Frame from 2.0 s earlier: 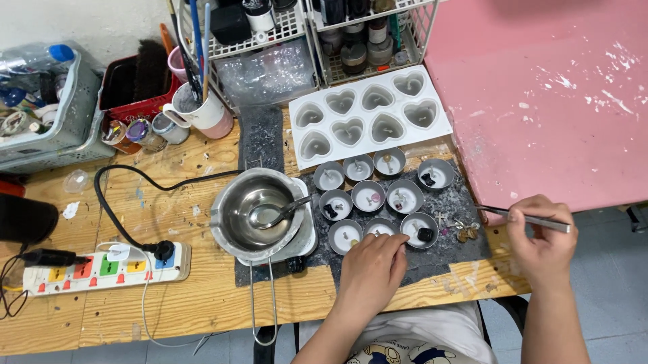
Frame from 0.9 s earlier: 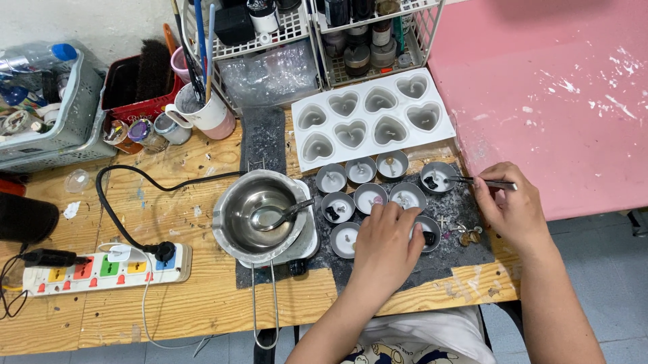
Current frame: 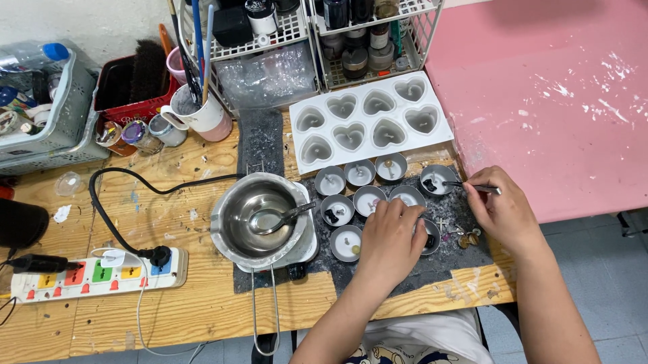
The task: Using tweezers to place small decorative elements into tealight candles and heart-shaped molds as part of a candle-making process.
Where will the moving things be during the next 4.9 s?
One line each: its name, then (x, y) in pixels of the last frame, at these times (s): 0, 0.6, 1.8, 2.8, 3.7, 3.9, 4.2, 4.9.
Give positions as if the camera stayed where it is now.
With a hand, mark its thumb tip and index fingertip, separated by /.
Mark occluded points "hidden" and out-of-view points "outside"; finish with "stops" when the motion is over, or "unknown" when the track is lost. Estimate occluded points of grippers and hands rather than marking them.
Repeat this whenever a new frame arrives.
metal tweezers: (472, 186) (509, 181) hidden (517, 192) stops
small clear zip bag: hidden hidden hidden (464, 201) (455, 211) (424, 203) (426, 212) (436, 245)
left hand: (421, 225)/(419, 212) (414, 224)/(413, 210) (433, 246)/(427, 220) (461, 259)/(459, 243) (423, 248)/(425, 234) (420, 243)/(421, 232) (437, 244)/(418, 247) (460, 280)/(458, 226)
right hand: (465, 188)/(473, 182) (496, 181)/(510, 181) (456, 144)/(465, 144) (465, 253)/(467, 245) (427, 256)/(435, 249) (445, 243)/(453, 244) (446, 241)/(451, 236) (453, 251)/(448, 237)

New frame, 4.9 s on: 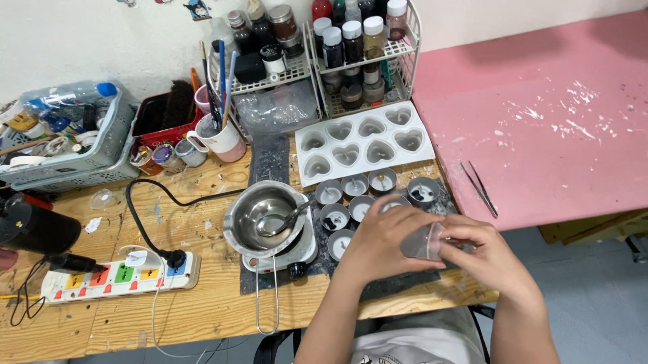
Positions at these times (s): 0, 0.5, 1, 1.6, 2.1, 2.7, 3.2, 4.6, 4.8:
small clear zip bag: (421, 243) (410, 221) (414, 228) (407, 223) (408, 222) (407, 224) (407, 223) (401, 218) (401, 219)
left hand: (442, 270)/(436, 221) (426, 244)/(412, 193) (432, 257)/(419, 206) (426, 244)/(413, 200) (426, 245)/(413, 201) (426, 245)/(413, 201) (426, 243)/(409, 201) (421, 237)/(405, 194) (420, 237)/(404, 195)
right hand: (439, 251)/(434, 238) (448, 251)/(450, 236) (432, 233)/(432, 212) (453, 246)/(456, 239) (445, 213)/(444, 200) (435, 234)/(438, 225) (452, 215)/(449, 207) (430, 234)/(431, 218) (426, 236)/(431, 219)

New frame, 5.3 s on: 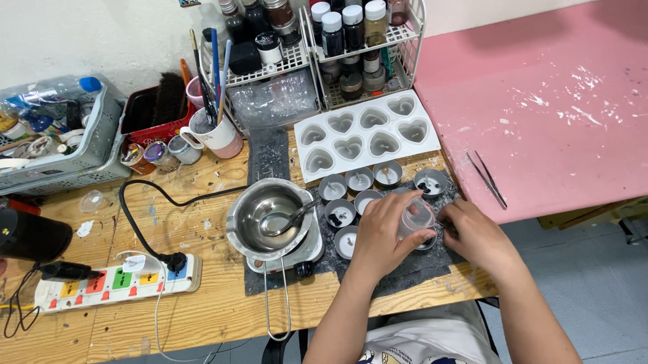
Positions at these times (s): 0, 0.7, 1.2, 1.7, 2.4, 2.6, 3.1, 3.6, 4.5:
right hand: (446, 235)/(445, 218) (432, 222)/(431, 200) (470, 242)/(466, 228) (457, 228)/(457, 218) (459, 227)/(459, 213) (454, 227)/(457, 215) (460, 213)/(457, 204) (460, 208)/(458, 199) (452, 225)/(454, 214)

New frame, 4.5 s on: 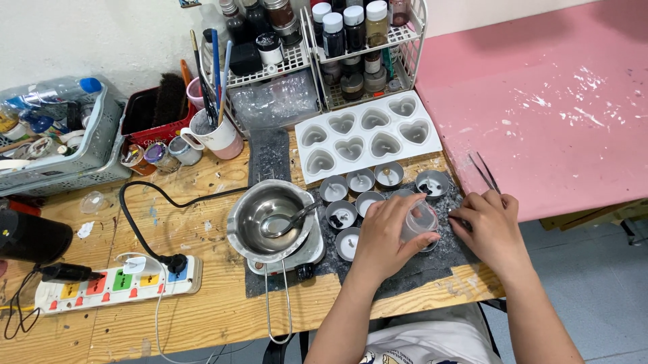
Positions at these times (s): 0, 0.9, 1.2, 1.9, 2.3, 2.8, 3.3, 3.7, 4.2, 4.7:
small clear zip bag: (419, 221) (427, 223) (435, 236) (432, 235) (437, 238) (445, 237) (453, 241) (323, 111) (289, 142) (284, 142)
left hand: (440, 240)/(422, 195) (444, 247)/(420, 191) (427, 228)/(427, 219) (422, 227)/(420, 220) (429, 226)/(424, 223) (428, 232)/(434, 230) (436, 239)/(436, 226) (439, 265)/(439, 258) (438, 259)/(441, 253) (436, 259)/(439, 255)
right hand: (453, 225)/(455, 214) (447, 234)/(446, 223) (445, 233)/(443, 223) (441, 232)/(442, 221) (440, 229)/(441, 224) (463, 234)/(453, 226) (468, 239)/(459, 230) (340, 108)/(334, 106) (297, 135)/(292, 116) (432, 132)/(425, 121)

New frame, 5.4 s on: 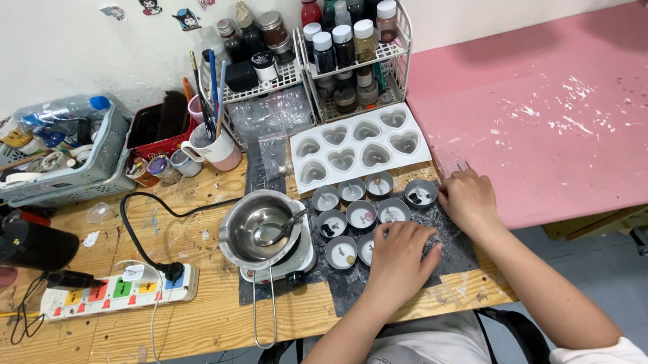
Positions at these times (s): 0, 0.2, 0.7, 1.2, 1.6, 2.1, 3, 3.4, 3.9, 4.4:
left hand: (438, 249)/(432, 233) (443, 239)/(433, 225) (445, 225)/(437, 218) (440, 222)/(437, 211) (439, 223)/(434, 212) (439, 226)/(434, 211) (440, 231)/(428, 205) (421, 222)/(418, 207) stops
right hand: (440, 196)/(445, 194) (440, 192)/(445, 191) (452, 194)/(455, 186) (453, 192)/(456, 184) (447, 197)/(446, 188) (457, 204)/(458, 197) (459, 218)/(455, 205) (452, 212)/(452, 205) (443, 214)/(440, 200) (442, 212)/(439, 200)

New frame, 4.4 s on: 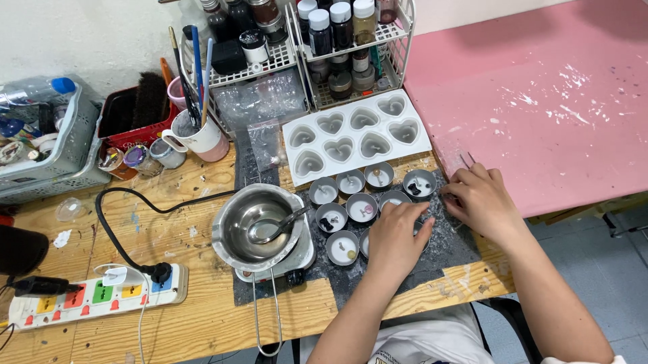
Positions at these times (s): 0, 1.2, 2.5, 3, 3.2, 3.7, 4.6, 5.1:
short white candle wick: hidden (452, 174) (455, 233) (450, 217) (449, 218) (447, 229) (463, 236) (441, 249)
round metal wick tab: hidden hidden (453, 219) (451, 222) (450, 223) (456, 215) (473, 217) (449, 225)
left hand: (432, 222)/(426, 206) (444, 231)/(436, 207) (448, 219)/(448, 212) (445, 224)/(446, 214) (446, 223)/(445, 215) (443, 218)/(437, 212) (320, 242)/(317, 224) (409, 248)/(404, 229)
right hand: (449, 206)/(446, 193) (462, 175)/(464, 168) (457, 229)/(458, 217) (455, 227)/(458, 218) (454, 227)/(456, 219) (457, 224)/(461, 210) (474, 221)/(475, 213) (453, 228)/(451, 216)

